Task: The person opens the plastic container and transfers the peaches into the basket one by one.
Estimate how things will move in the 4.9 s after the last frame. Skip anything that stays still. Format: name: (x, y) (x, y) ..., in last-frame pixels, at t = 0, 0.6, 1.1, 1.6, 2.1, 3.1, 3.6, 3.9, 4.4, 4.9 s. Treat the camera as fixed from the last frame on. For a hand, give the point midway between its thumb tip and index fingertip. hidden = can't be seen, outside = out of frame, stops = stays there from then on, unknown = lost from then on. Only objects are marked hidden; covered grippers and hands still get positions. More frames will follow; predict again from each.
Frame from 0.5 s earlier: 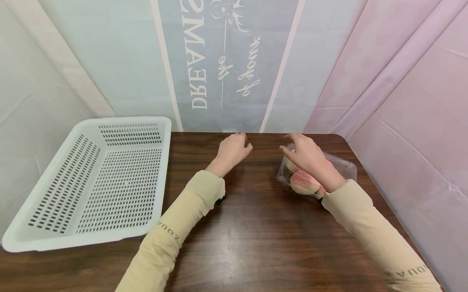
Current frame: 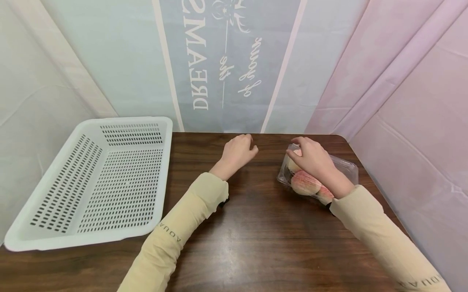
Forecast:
left hand: (257, 146) (263, 148) (267, 150) (270, 151) (272, 153) (278, 155) (280, 156) (282, 157) stops
right hand: (295, 146) (302, 148) (308, 149) (318, 150) (328, 152) (347, 157) (355, 162) (361, 164) (366, 169) (369, 173)

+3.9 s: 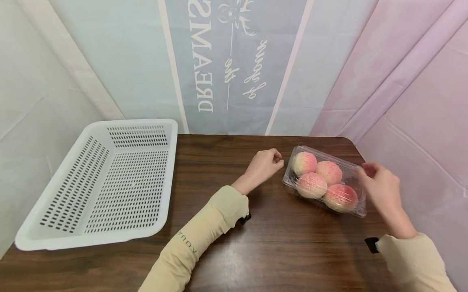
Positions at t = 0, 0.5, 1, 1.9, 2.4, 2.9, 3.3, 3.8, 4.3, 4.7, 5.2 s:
clear plastic container of peaches: (325, 179) (325, 179) (325, 179) (325, 179) (325, 180) (326, 179) (325, 179) (321, 176) (315, 175) (313, 174) (308, 172)
left hand: (286, 160) (287, 162) (287, 163) (290, 168) (291, 169) (292, 172) (291, 172) (287, 171) (282, 171) (280, 171) (275, 170)
right hand: (368, 167) (373, 172) (377, 176) (375, 186) unknown

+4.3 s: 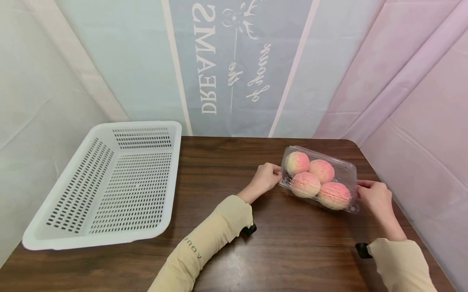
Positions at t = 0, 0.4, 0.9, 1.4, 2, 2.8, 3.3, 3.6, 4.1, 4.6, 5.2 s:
clear plastic container of peaches: (319, 178) (316, 177) (311, 175) (307, 175) (302, 174) (296, 173) (291, 172) (287, 172) (283, 171) (281, 171) (276, 172)
left hand: (285, 173) (283, 174) (278, 172) (274, 173) (269, 173) (263, 174) (259, 177) (255, 176) (251, 176) (247, 177) (243, 181)
right hand: (364, 186) (360, 184) (355, 181) (349, 178) (344, 177) (337, 174) (333, 173) (329, 172) (325, 171) (321, 170) (317, 170)

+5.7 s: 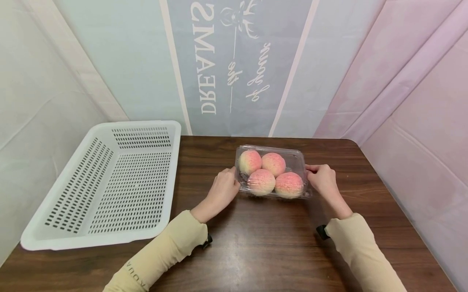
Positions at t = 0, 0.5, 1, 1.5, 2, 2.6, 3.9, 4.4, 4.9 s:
clear plastic container of peaches: (271, 171) (269, 171) (266, 172) (263, 171) (260, 170) (257, 169) stops
left hand: (238, 175) (235, 175) (232, 176) (229, 177) (227, 176) (224, 176) (223, 171) stops
right hand: (312, 169) (309, 169) (307, 168) (303, 168) (299, 166) (295, 164) (294, 165) (295, 168) (297, 172)

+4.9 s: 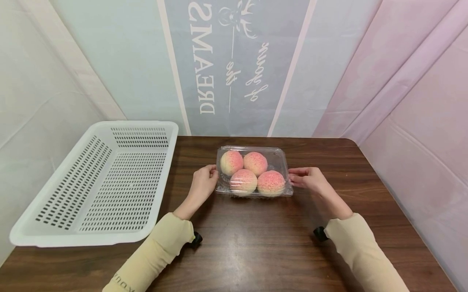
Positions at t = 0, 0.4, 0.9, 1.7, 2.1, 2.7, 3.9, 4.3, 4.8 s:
right hand: (295, 175) (295, 180) (295, 182) (295, 187) (295, 187) (294, 187) (295, 189) stops

